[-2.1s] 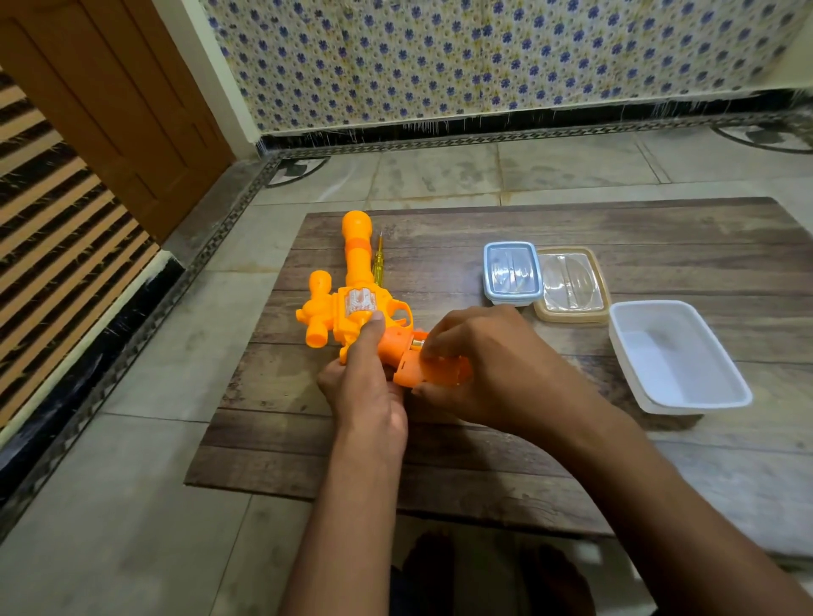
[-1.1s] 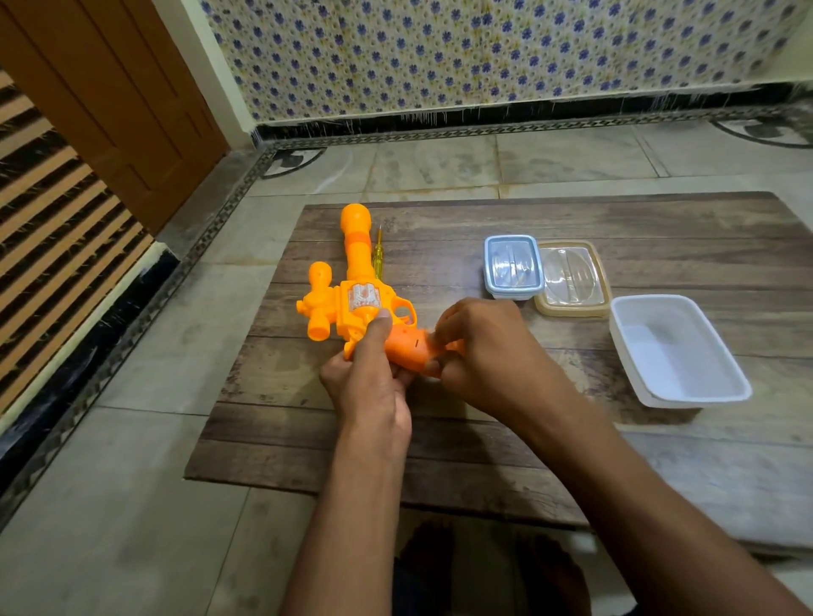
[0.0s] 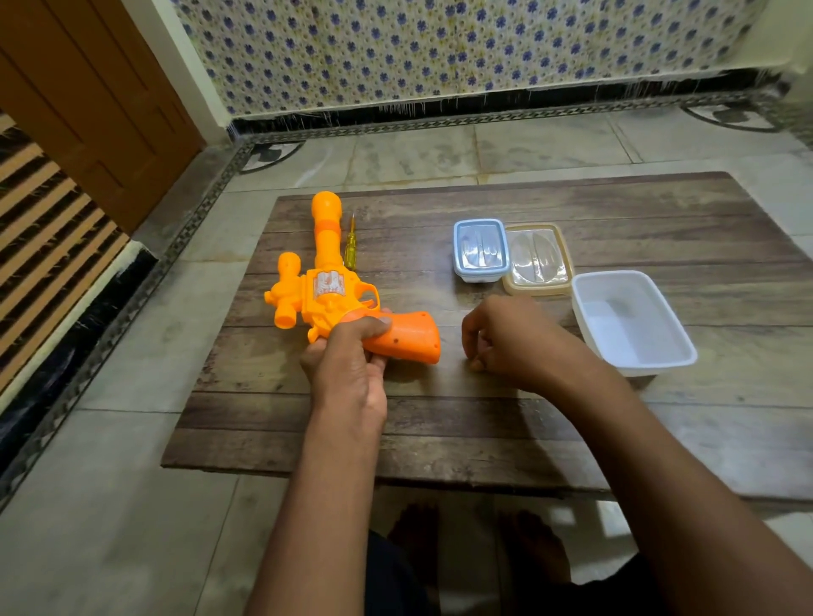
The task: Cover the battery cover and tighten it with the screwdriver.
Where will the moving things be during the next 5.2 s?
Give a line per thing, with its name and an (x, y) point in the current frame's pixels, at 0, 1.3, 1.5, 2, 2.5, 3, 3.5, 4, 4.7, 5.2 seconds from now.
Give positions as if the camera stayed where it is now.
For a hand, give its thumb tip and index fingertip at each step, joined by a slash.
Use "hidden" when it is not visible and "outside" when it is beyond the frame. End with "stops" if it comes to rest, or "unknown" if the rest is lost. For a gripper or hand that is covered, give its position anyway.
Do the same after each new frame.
orange toy gun: (329, 286) (329, 285) (328, 286) (328, 286) (329, 286) (329, 281) (325, 281) (299, 287) (290, 289) (315, 293)
orange battery cover: (408, 339) (404, 348) (406, 348) (400, 346) (401, 353) (406, 349) (408, 350) (375, 342) (368, 348) (397, 352)
small metal screw: hidden hidden hidden hidden hidden hidden (394, 342) (361, 344) (354, 349) (383, 354)
yellow screwdriver: (351, 241) (351, 241) (351, 241) (351, 241) (351, 241) (351, 241) (351, 241) (351, 241) (354, 256) (440, 300)
left hand: (389, 326)/(360, 306) (386, 328)/(372, 310) (387, 328)/(370, 308) (384, 324)/(364, 309) (382, 326)/(364, 309) (383, 325)/(364, 307) (381, 322)/(359, 306) (347, 323)/(324, 308) (341, 321)/(319, 310) (370, 329)/(350, 314)
right hand: (476, 356)/(469, 358) (410, 329)/(389, 331) (411, 332)/(397, 335) (402, 334)/(391, 337) (397, 342)/(391, 341) (392, 339)/(403, 333) (398, 344)/(398, 332) (378, 279)/(370, 277) (369, 268)/(366, 264) (445, 297)/(446, 279)

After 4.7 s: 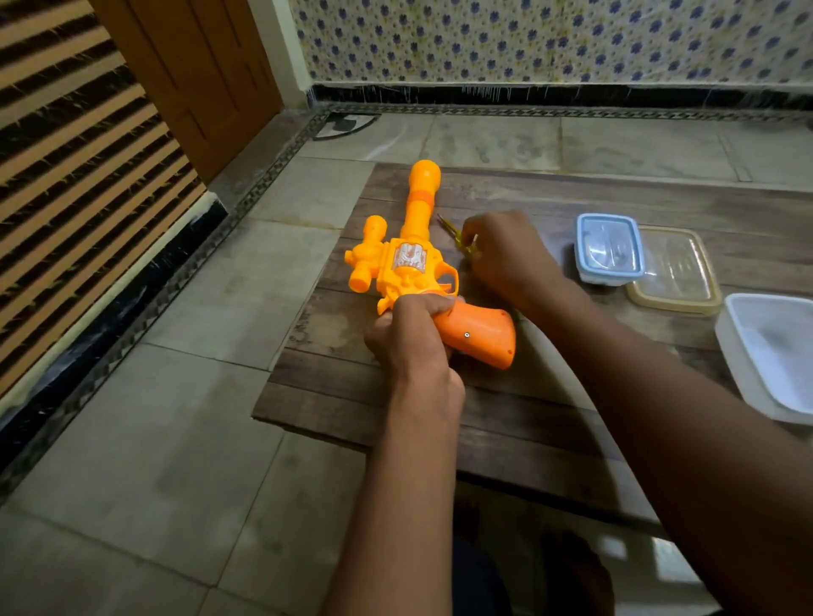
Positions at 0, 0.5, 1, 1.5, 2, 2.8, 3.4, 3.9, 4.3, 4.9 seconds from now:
orange toy gun: (409, 259) (441, 267) (457, 265) (462, 265) stops
orange battery cover: (483, 337) (519, 347) (528, 348) (532, 348) (539, 347) stops
small metal screw: (466, 334) (502, 346) (512, 349) (517, 348) (526, 343) stops
yellow screwdriver: (457, 236) (578, 297) (578, 286) (582, 284) (598, 275) (581, 284) (578, 296) (577, 299) (583, 297) (588, 294)
left hand: (457, 302)/(435, 287) (491, 317)/(474, 297) (501, 319)/(480, 292) (507, 317)/(480, 290) (517, 312)/(493, 295) (516, 313)/(478, 293) stops
right hand: (475, 251)/(471, 246) (587, 295)/(596, 275) (572, 272)/(599, 247) (570, 285)/(581, 270) (604, 264)/(608, 263) (561, 287)/(591, 224) (568, 271)/(578, 227) (584, 267)/(576, 237) (609, 269)/(596, 232) (606, 265)/(609, 232)

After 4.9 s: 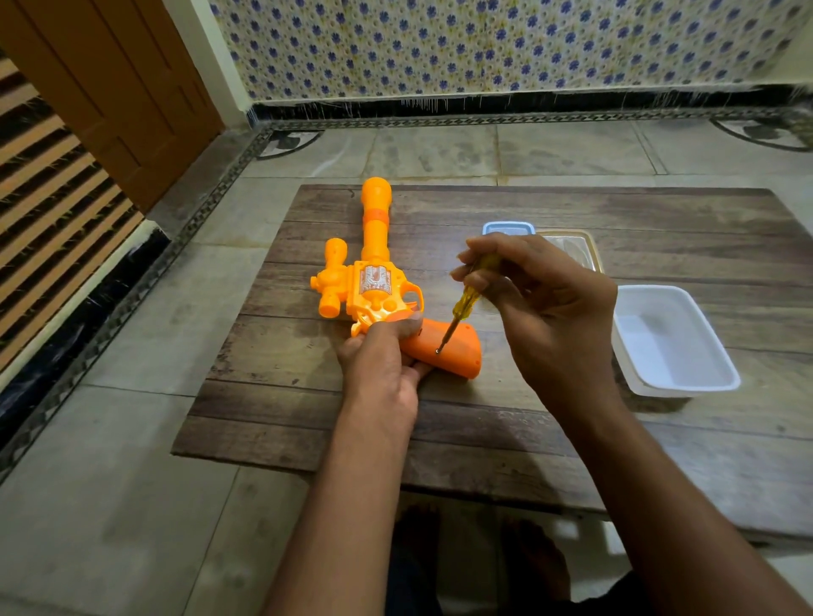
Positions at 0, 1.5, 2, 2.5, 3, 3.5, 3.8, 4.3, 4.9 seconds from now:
yellow screwdriver: (465, 302) (450, 298) (439, 296) stops
left hand: (426, 320)/(394, 303) (421, 316)/(402, 300) (413, 297)/(393, 296) stops
right hand: (478, 275)/(476, 245) (451, 273)/(448, 236) (449, 261)/(435, 236) (453, 265)/(436, 227) (448, 265)/(439, 224) (436, 272)/(437, 231) (446, 273)/(427, 239) (442, 274)/(431, 233) (434, 269)/(433, 245)

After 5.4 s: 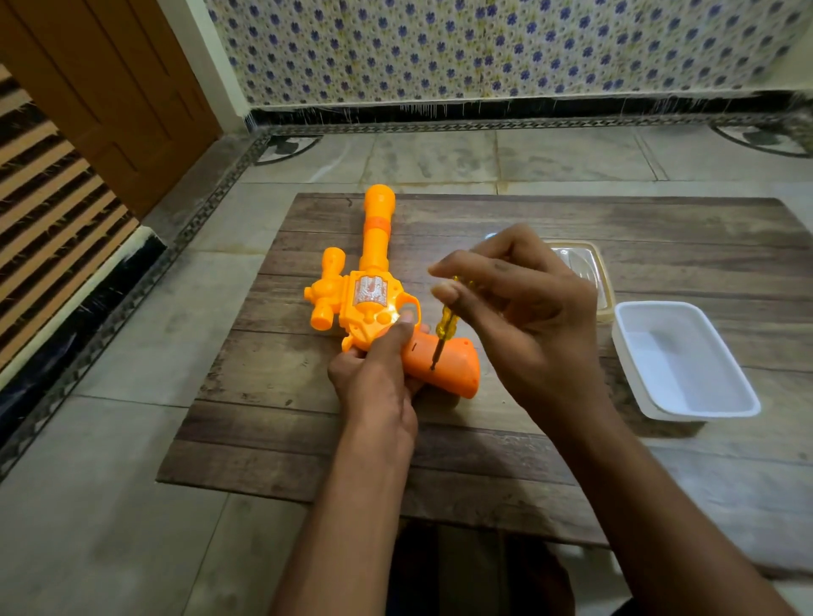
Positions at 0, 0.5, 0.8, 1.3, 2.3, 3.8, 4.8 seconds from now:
right hand: (443, 287)/(440, 262) (445, 287)/(435, 266) (440, 297)/(436, 268) (437, 295)/(432, 266) (446, 295)/(436, 257) (452, 295)/(442, 270) (451, 301)/(433, 273)

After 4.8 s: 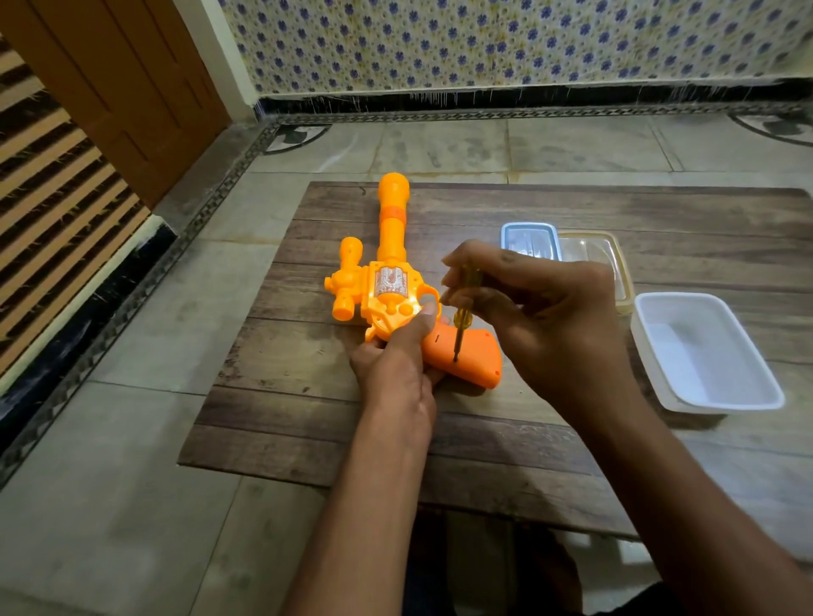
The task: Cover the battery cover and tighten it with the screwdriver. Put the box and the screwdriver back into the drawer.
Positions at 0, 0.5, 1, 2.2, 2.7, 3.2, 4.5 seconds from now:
orange toy gun: (390, 283) (391, 283) (369, 285) (362, 290) (362, 300) stops
orange battery cover: (470, 357) (467, 360) (439, 365) (422, 379) (424, 382) (439, 379) (439, 379)
yellow screwdriver: (464, 312) (467, 313) (463, 277) (449, 295) stops
white plastic box: (704, 353) (704, 353) (704, 353) (704, 353) (704, 353) (685, 352) (561, 356)
beige-rimmed clear lid: (596, 263) (596, 263) (596, 263) (596, 263) (596, 263) (596, 263) (631, 322)
left hand: (441, 309)/(412, 302) (434, 312)/(410, 314) (415, 309)/(394, 313) (391, 317)/(377, 357) (389, 323)/(361, 358) (586, 322)/(582, 319) (514, 345)/(516, 340)
right hand: (472, 289)/(455, 260) (458, 293)/(473, 272) (467, 278)/(470, 271) (462, 329)/(437, 317) (500, 318)/(479, 296) (681, 307)/(698, 283) (603, 328)/(638, 299)

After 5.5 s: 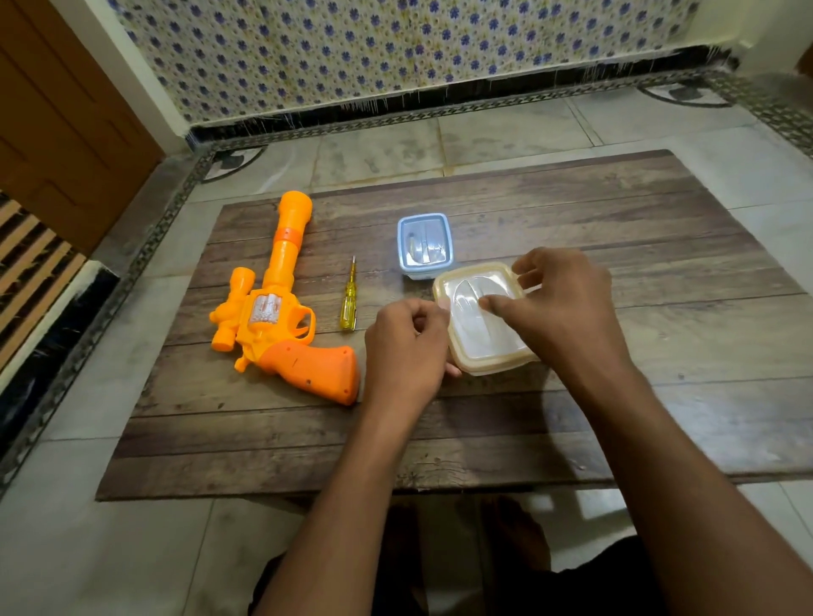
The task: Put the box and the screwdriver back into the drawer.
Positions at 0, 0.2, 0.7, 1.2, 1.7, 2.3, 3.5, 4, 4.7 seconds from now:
yellow screwdriver: (349, 297) (349, 297) (349, 297) (349, 297) (354, 291) (360, 284) (387, 288) (313, 239) outside
white plastic box: (485, 325) (484, 324) (469, 293) (468, 295) (474, 297) (482, 297) (440, 287) (368, 227) outside
beige-rimmed clear lid: (484, 316) (483, 316) (469, 288) (470, 290) (477, 293) (486, 292) (443, 284) (372, 232) outside
small blue-lidded box: (424, 245) (424, 245) (424, 245) (424, 245) (424, 245) (424, 245) (424, 245) (434, 228) outside
left hand: (442, 297)/(451, 318) (452, 307)/(457, 321) (422, 253)/(438, 271) (413, 249)/(435, 263) (381, 258)/(395, 279) (344, 307)/(348, 294) (425, 266)/(433, 270) (356, 213)/(357, 216) outside
right hand: (478, 290)/(514, 265) (479, 294)/(508, 302) (504, 226)/(493, 262) (510, 210)/(502, 295) (509, 227)/(493, 291) (511, 246)/(506, 266) (473, 236)/(466, 247) (427, 231)/(450, 252) outside

